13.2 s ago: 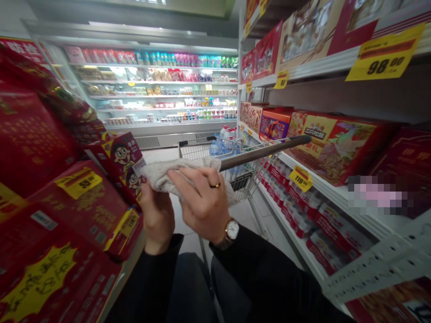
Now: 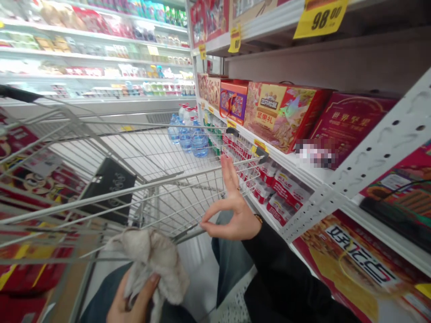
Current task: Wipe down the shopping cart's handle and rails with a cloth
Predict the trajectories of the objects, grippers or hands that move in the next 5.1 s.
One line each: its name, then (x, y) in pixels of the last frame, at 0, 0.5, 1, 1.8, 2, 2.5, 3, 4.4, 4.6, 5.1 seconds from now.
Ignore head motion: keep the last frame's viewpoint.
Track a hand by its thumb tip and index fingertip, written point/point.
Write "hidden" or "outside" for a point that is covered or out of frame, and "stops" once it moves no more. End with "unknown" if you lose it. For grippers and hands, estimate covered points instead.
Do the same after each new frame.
light grey cloth: (152, 262) (153, 265) (158, 267) (198, 241) (204, 257) (204, 257) (208, 263) (206, 272) (207, 279) (202, 267)
left hand: (158, 271)/(146, 262) (158, 274)/(145, 263) (162, 272)/(147, 261) (175, 250)/(180, 239) (175, 250)/(195, 240) (186, 254)/(196, 244) unknown
right hand: (201, 222)/(203, 221) (201, 227)/(201, 226) (183, 243)/(183, 224) (211, 219)/(208, 221) (212, 223)/(208, 228) (211, 230)/(215, 245) (207, 237)/(209, 232) (221, 249)/(236, 259) (222, 254)/(238, 261) (224, 243)/(236, 255)

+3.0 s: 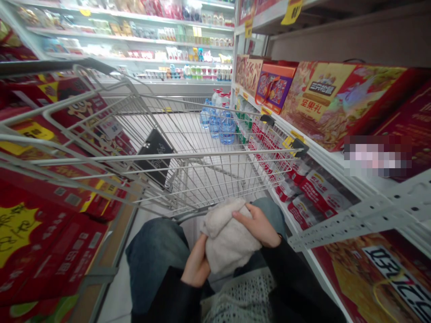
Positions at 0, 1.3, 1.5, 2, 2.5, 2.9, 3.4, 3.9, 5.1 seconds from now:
light grey cloth: (229, 236) (228, 242) (228, 248) (226, 236) (228, 242) (224, 236) (228, 229) (228, 221) (225, 242)
right hand: (232, 213)/(232, 209) (245, 227)/(258, 240) (245, 231)/(259, 243) (249, 223)/(258, 237) (259, 222)/(251, 235) (233, 236)/(233, 215) (229, 223)/(234, 226) (231, 223)/(232, 212) (235, 244)/(233, 240)

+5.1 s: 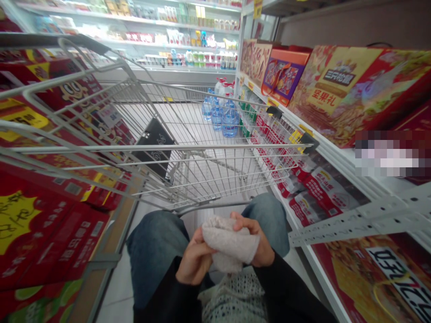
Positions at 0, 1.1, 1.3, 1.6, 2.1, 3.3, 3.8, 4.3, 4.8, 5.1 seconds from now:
light grey cloth: (229, 241) (118, 206) (42, 164) (143, 151) (175, 157) (136, 140) (183, 148) (204, 167) (161, 150) (227, 135)
metal wire shopping cart: (191, 144) (191, 144) (191, 144) (191, 146) (187, 144) (174, 141) (174, 143) (180, 143) (180, 140) (176, 140)
left hand: (211, 243)/(218, 222) (126, 214)/(104, 202) (74, 174)/(7, 153) (137, 159)/(105, 128) (176, 167)/(152, 139) (123, 169)/(116, 143) (134, 170)/(118, 143) (138, 170)/(117, 139) stops
right hand: (240, 245)/(237, 240) (222, 208)/(210, 191) (256, 158)/(257, 140) (257, 153)/(254, 151) (247, 164)/(238, 159) (163, 146)/(135, 117) (200, 160)/(176, 132) (215, 179)/(198, 152) (176, 169)/(169, 135) (215, 152)/(217, 140)

